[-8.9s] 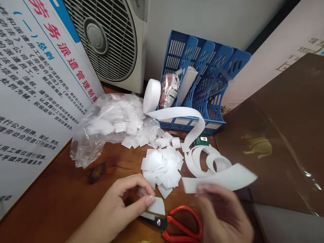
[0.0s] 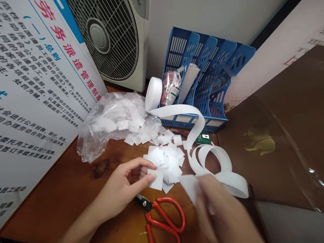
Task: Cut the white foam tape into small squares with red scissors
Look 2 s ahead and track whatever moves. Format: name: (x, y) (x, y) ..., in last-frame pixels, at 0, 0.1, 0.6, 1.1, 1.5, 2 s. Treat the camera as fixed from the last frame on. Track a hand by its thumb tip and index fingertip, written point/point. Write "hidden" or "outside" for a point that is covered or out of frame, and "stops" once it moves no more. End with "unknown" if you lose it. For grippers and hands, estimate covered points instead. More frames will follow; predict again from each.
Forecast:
long white foam tape strip: (215, 169) (213, 171) (210, 170) stops
small white foam tape square: (155, 179) (155, 187) (161, 189) (158, 191) (161, 190) (163, 189)
left hand: (156, 173)/(155, 172) (156, 182)/(155, 182) (162, 185)/(159, 189) (162, 187)/(159, 188) (163, 185)/(163, 184) (162, 185)/(162, 182)
right hand: (190, 190)/(191, 198) (184, 186)/(182, 194) (170, 187)/(168, 199) (165, 193)/(159, 185) (167, 194)/(164, 182) (173, 189)/(169, 182)

